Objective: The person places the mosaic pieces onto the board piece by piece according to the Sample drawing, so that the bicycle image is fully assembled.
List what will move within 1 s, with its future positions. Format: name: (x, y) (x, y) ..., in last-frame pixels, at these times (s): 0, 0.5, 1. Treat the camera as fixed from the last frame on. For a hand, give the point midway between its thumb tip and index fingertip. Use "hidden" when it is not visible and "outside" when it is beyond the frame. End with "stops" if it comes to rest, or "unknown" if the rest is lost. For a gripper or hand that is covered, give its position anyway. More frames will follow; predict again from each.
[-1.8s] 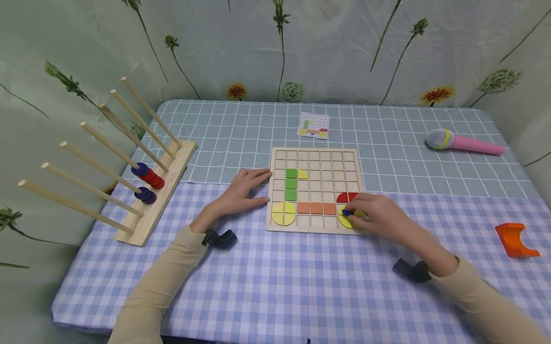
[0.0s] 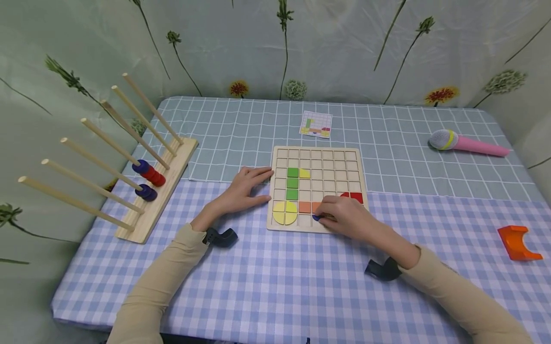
right hand: (315, 221) (327, 213) (319, 223)

